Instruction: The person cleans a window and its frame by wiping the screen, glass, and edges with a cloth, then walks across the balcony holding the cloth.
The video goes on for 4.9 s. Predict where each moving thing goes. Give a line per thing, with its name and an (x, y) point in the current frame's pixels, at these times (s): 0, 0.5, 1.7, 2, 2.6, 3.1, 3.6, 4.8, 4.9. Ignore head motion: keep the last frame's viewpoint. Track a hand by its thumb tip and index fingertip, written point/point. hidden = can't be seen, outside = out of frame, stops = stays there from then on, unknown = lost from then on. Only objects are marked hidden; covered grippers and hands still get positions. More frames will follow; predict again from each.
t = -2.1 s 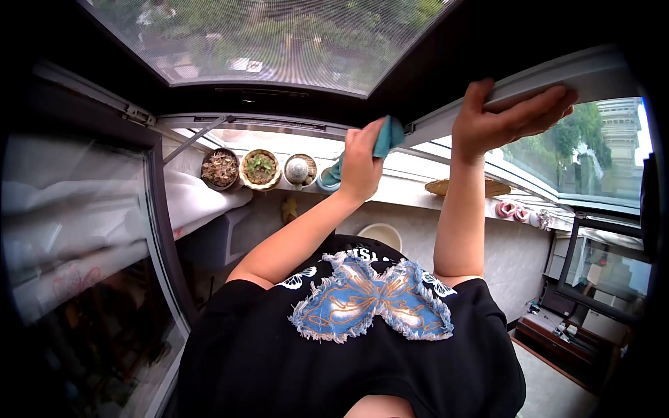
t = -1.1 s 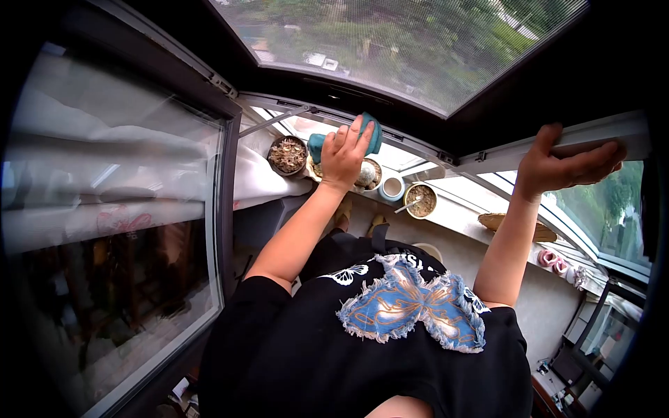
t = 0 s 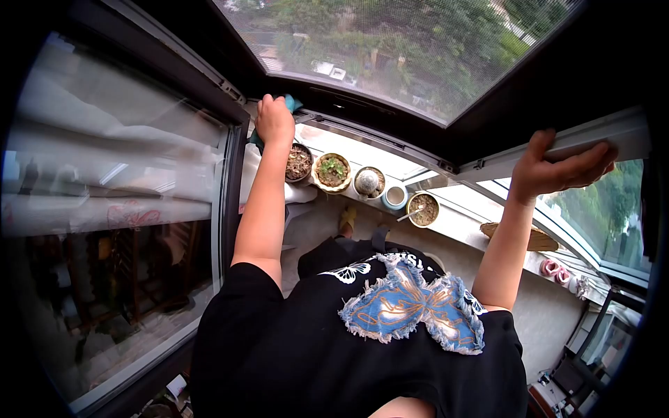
teal cleaning cloth: (286, 107) (291, 103) (441, 158) (401, 144) (365, 144) (398, 170) (390, 158) (433, 153) (436, 155)
left hand: (281, 104)/(281, 102) (281, 98)/(285, 90) (432, 162)/(445, 148) (432, 158)/(440, 153) (359, 124)/(372, 115) (379, 156)/(394, 144) (371, 127)/(390, 120) (375, 171)/(358, 135) (415, 222)/(403, 158)
right hand: (548, 120)/(600, 142) (549, 122)/(599, 138) (522, 110)/(569, 115) (520, 107)/(562, 108) (517, 133)/(550, 121) (404, 197)/(427, 142) (428, 183)/(425, 159) (448, 156)/(448, 137) (458, 148)/(452, 132)

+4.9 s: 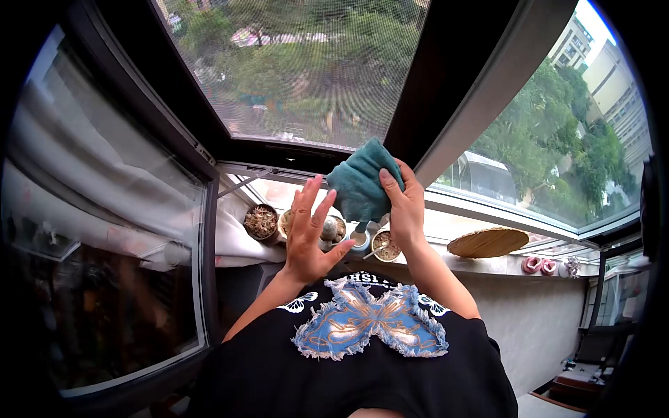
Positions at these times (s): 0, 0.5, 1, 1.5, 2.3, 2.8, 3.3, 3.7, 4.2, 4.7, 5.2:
teal cleaning cloth: (365, 182) (321, 195) (322, 132) (318, 36) hidden hidden hidden hidden hidden hidden (153, 63)
left hand: (356, 243)/(330, 188) (301, 186)/(309, 170) (301, 218)/(266, 166) (389, 100)/(345, 37) unknown
right hand: (382, 170)/(377, 159) (341, 206)/(337, 173) (321, 167)/(320, 126) unknown

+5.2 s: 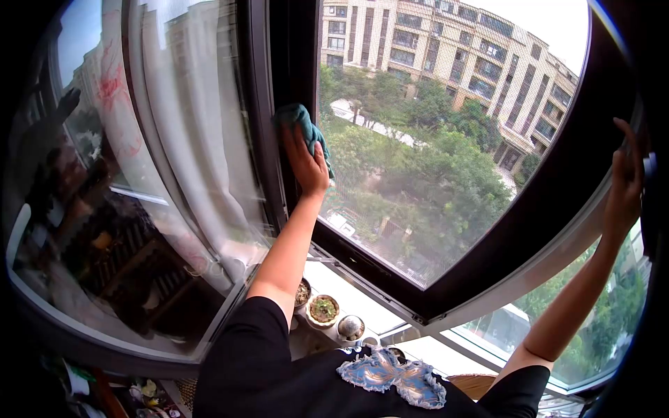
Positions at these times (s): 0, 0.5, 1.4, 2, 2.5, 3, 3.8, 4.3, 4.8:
teal cleaning cloth: (303, 134) (298, 50) outside hidden outside (547, 25) (516, 168) (580, 28) (579, 92)
left hand: (318, 151)/(299, 132) (321, 55)/(302, 33) outside unknown
right hand: (617, 148)/(616, 123) (617, 148)/(616, 126) (628, 156)/(622, 137) (628, 159)/(624, 144) (628, 152)/(622, 134) (627, 154)/(622, 133) (632, 150)/(631, 132) unknown

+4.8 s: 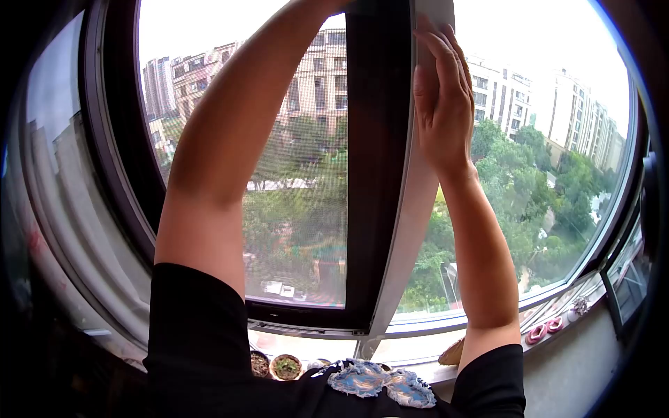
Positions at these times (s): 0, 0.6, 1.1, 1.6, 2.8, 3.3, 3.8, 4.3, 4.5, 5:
teal cleaning cloth: (345, 70) (360, 147) (349, 194) outside (161, 141) (199, 233) (235, 159) (330, 267) (331, 299) (283, 306)
left hand: outside (387, 187)/(400, 151) (366, 223)/(387, 208) outside (171, 99)/(164, 89) (211, 233)/(195, 218) (241, 128)/(231, 102) (339, 281)/(357, 278) (337, 312)/(353, 308) unknown
right hand: (425, 61)/(418, 31) (429, 63)/(417, 40) (431, 67)/(412, 47) (427, 63)/(412, 52) (432, 72)/(412, 57) (430, 78)/(414, 59) (414, 72)/(396, 67) (419, 85)/(405, 79) (423, 90)/(411, 84) unknown

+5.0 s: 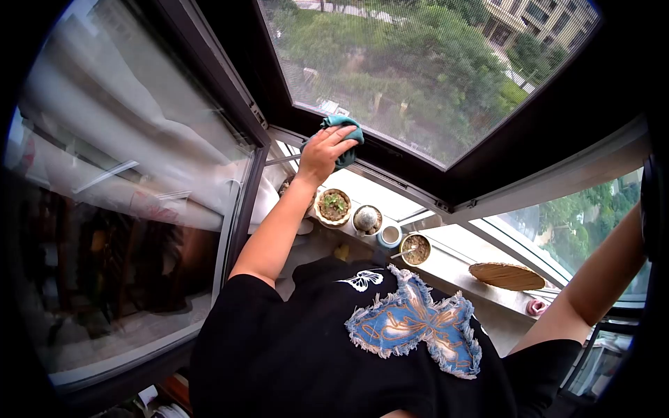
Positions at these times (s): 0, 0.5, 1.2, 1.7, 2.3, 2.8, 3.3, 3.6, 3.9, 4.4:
teal cleaning cloth: (362, 140) (304, 131) (332, 174) (312, 187) hidden hidden hidden outside (221, 10) (260, 100)

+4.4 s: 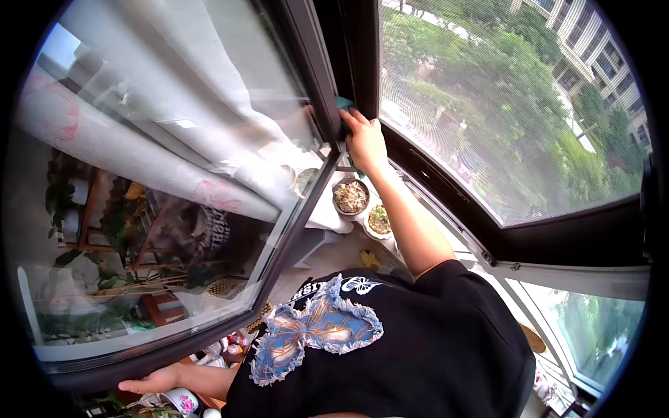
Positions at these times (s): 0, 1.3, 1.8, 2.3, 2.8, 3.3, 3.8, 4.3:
teal cleaning cloth: (345, 109) (400, 182) (401, 293) (381, 372) (367, 412) outside outside outside
left hand: (120, 389)/(102, 359) (120, 362)/(104, 336) (105, 332)/(81, 328) unknown
right hand: (353, 136)/(342, 110) (409, 177)/(398, 159) (413, 301)/(400, 269) unknown

